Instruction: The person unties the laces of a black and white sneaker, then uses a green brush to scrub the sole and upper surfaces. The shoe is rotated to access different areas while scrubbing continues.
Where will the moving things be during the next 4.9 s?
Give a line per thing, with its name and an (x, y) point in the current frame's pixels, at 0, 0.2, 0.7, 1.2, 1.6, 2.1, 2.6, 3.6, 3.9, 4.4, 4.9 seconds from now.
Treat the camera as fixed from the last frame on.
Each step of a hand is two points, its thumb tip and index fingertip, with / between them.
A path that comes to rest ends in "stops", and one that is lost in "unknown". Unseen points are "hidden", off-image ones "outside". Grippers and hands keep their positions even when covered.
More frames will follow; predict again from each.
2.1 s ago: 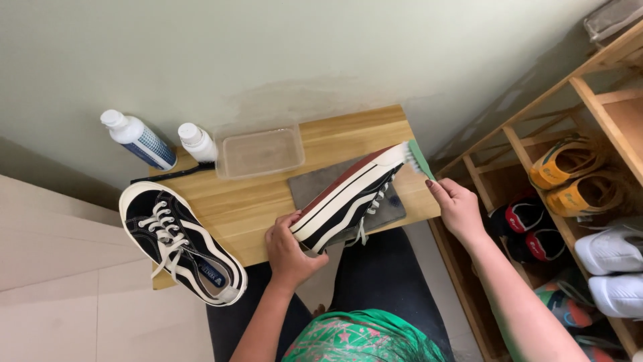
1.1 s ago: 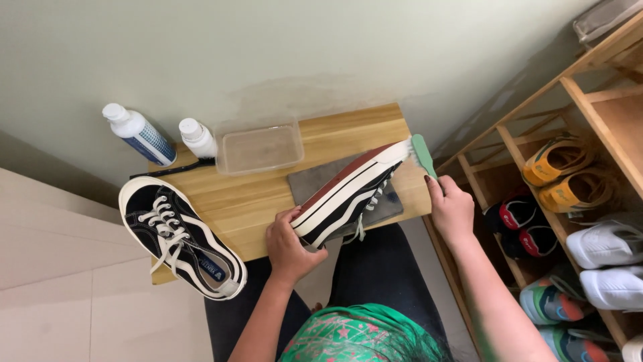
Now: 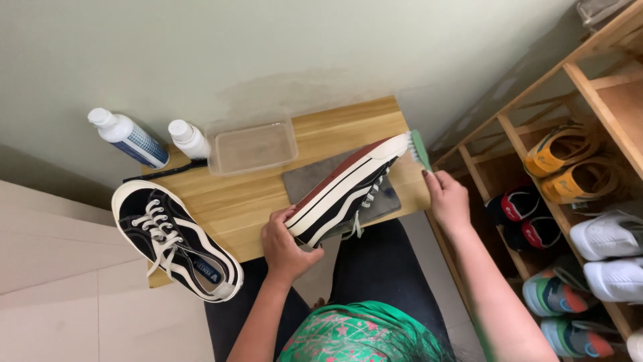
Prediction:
green scrub brush: (421, 155) (418, 155) (429, 144) (438, 152) (406, 200) (413, 154) (400, 163) (412, 154) (408, 157) (385, 167) (407, 153)
right hand: (427, 173)/(427, 183) (424, 174)/(424, 181) (435, 163)/(433, 170) (444, 171)/(444, 178) (423, 210)/(423, 214) (422, 174)/(426, 174) (408, 182)/(412, 184) (418, 175)/(425, 178) (413, 180)/(419, 179) (392, 190)/(402, 183) (412, 175)/(411, 179)

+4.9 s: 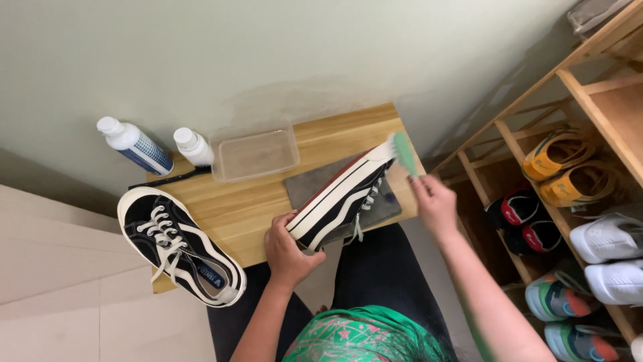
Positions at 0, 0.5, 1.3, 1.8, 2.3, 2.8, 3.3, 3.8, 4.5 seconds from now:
black and white sneaker: (343, 199) (337, 194) (324, 196) (329, 225) (321, 224) (314, 217) stops
green scrub brush: (406, 158) (414, 157) (390, 163) (397, 164) (381, 168) (381, 171) (375, 171) (374, 170) (379, 168)
left hand: (318, 252)/(291, 218) (315, 250)/(285, 215) (313, 263)/(282, 234) (277, 271)/(281, 267) (269, 263)/(276, 258) (255, 262)/(263, 256) (333, 289)/(332, 285) (325, 230)/(313, 195) (327, 230)/(314, 199)
right hand: (411, 179)/(410, 183) (418, 176)/(415, 182) (398, 183)/(396, 191) (407, 186)/(406, 200) (395, 181)/(408, 201) (394, 183)/(403, 204) (388, 184)/(390, 203) (385, 185)/(383, 196) (393, 183)/(392, 197)

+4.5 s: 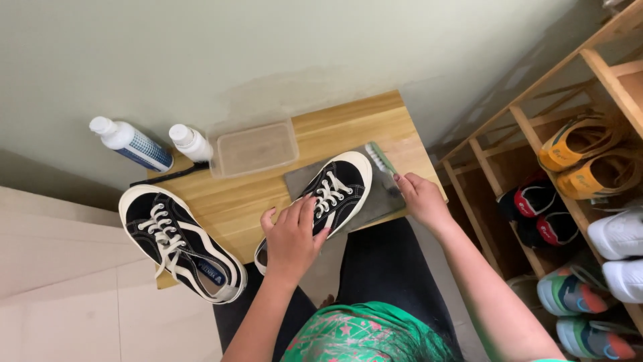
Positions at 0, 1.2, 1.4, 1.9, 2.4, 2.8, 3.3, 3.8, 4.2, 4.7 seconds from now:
green scrub brush: (383, 162) (384, 176) (381, 172) (383, 171) (385, 169) (379, 169) (386, 190) (381, 188) (374, 170) (373, 164)
right hand: (397, 179)/(397, 192) (389, 196)/(390, 208) (387, 194)/(389, 205) (394, 193)/(399, 200) (393, 191)/(397, 199) (385, 191)/(391, 199) (395, 215)/(403, 218) (388, 212)/(399, 218) (381, 194)/(393, 200) (380, 185)/(391, 191)

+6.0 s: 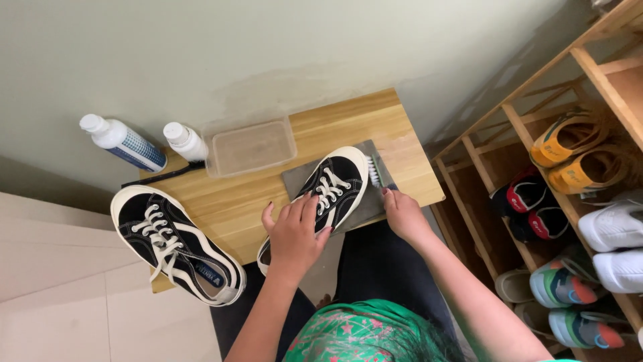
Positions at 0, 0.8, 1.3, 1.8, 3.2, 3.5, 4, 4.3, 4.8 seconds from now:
green scrub brush: (378, 174) (378, 168) (378, 165) (379, 167) (378, 192) (375, 197) (386, 181) (377, 172) (365, 156)
right hand: (386, 192)/(381, 209) (391, 187)/(386, 202) (390, 186)/(388, 201) (390, 187)/(389, 208) (384, 215)/(379, 228) (382, 220)/(377, 224) (391, 203)/(400, 208) (382, 194)/(392, 201) (370, 178)/(382, 182)

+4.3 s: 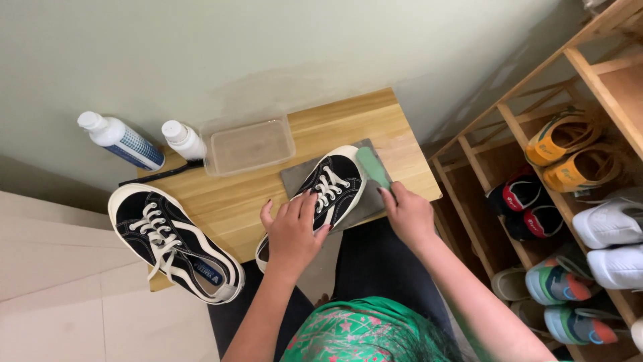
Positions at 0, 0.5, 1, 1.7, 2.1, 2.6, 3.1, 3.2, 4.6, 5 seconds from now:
black and white sneaker: (314, 208) (314, 208) (314, 208) (315, 207) (316, 211) (309, 209) (310, 205) (311, 206) (282, 208) (272, 207)
green scrub brush: (375, 170) (364, 154) (357, 143) (387, 184) (402, 170) (382, 136) (416, 123) (411, 129) (361, 135) (357, 136)
gray cloth: (341, 186) (341, 186) (341, 186) (341, 186) (341, 186) (346, 186) (378, 188) (377, 187) (371, 185) (352, 183)
left hand: (326, 227)/(314, 195) (326, 227)/(315, 195) (325, 228)/(314, 195) (312, 235)/(300, 201) (318, 231)/(311, 205) (295, 227)/(275, 201) (295, 230)/(268, 207) (297, 229)/(270, 206) (267, 238)/(232, 218) (256, 240)/(217, 220)
right hand: (381, 192)/(390, 198) (369, 175)/(380, 179) (365, 156)/(377, 161) (399, 205)/(401, 215) (411, 191)/(410, 204) (373, 173)/(387, 169) (410, 155)/(424, 154) (407, 158)/(426, 162) (351, 171)/(361, 171) (351, 171)/(354, 167)

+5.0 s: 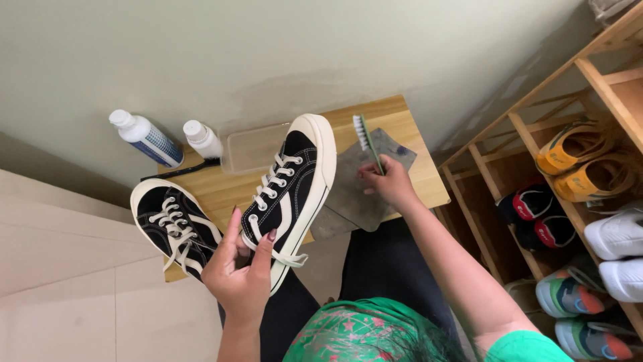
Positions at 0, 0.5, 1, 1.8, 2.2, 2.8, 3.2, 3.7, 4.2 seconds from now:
black and white sneaker: (285, 202) (278, 202) (269, 201) (276, 197) (324, 204) (323, 204) (329, 207) (327, 206) (325, 204)
green scrub brush: (368, 140) (359, 234) (374, 163) (332, 185) (416, 166) (392, 177) (382, 206) (375, 195) (382, 179)
left hand: (269, 233)/(234, 212) (264, 232)/(225, 211) (254, 229)/(212, 211) (261, 222)/(226, 203) (306, 214)/(295, 188) (301, 208)/(300, 191) (316, 218)/(316, 203) (308, 209)/(308, 196) (305, 208)/(306, 194)
right hand: (362, 173)/(364, 170) (375, 233)/(377, 226) (355, 193)/(356, 192) (324, 211)/(321, 211) (418, 188)/(412, 193) (401, 192)/(402, 178) (399, 217)/(395, 209) (393, 210)/(392, 210) (397, 195)/(395, 191)

